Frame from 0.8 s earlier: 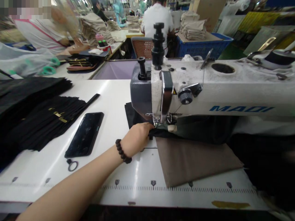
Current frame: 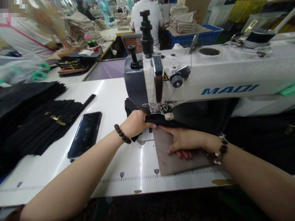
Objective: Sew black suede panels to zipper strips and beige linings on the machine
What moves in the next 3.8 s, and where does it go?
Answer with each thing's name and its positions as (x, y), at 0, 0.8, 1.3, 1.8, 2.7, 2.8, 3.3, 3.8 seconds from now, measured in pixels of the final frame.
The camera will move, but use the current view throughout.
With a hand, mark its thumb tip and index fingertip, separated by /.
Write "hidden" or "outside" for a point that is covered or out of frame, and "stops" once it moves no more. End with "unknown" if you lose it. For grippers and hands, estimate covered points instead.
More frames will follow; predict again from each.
black suede panel with zipper: (182, 120) (184, 115) (190, 126) (193, 125) (190, 118) (190, 117) (188, 118) (187, 118)
beige lining: (184, 153) (191, 135) hidden hidden hidden hidden hidden hidden
left hand: (152, 122)/(155, 118) (151, 122)/(151, 125) (155, 128)/(158, 129) (157, 130)/(156, 133) (157, 130)/(156, 132) (157, 130)/(156, 132) (154, 134)/(156, 133) (153, 133)/(157, 126)
right hand: (167, 153)/(160, 126) (168, 132)/(158, 124) unknown

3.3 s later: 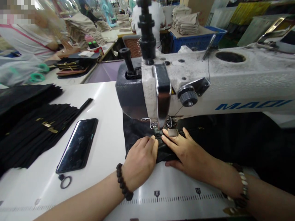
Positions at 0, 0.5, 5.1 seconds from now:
left hand: (155, 147)/(157, 146) (154, 146)/(159, 138) (150, 142)/(156, 136)

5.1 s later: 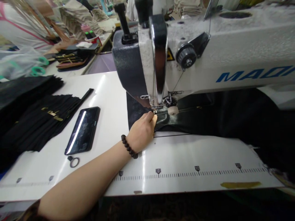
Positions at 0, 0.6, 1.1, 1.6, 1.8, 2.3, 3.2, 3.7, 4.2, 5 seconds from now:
black suede panel with zipper: (194, 117) (192, 117) (193, 117) (189, 108) (190, 113) (192, 112) (188, 112) (190, 111) stops

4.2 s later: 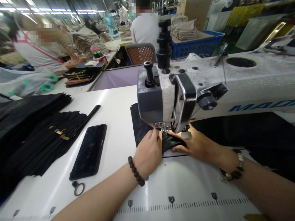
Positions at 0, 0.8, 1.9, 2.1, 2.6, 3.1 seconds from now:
black suede panel with zipper: (199, 129) (200, 130) (201, 128) (201, 128) (201, 127) (193, 133)
right hand: (172, 148)/(171, 139) (172, 147)/(171, 139) (174, 145)/(167, 134) (174, 144)/(166, 133) (174, 143)/(168, 134) (190, 147)/(187, 124)

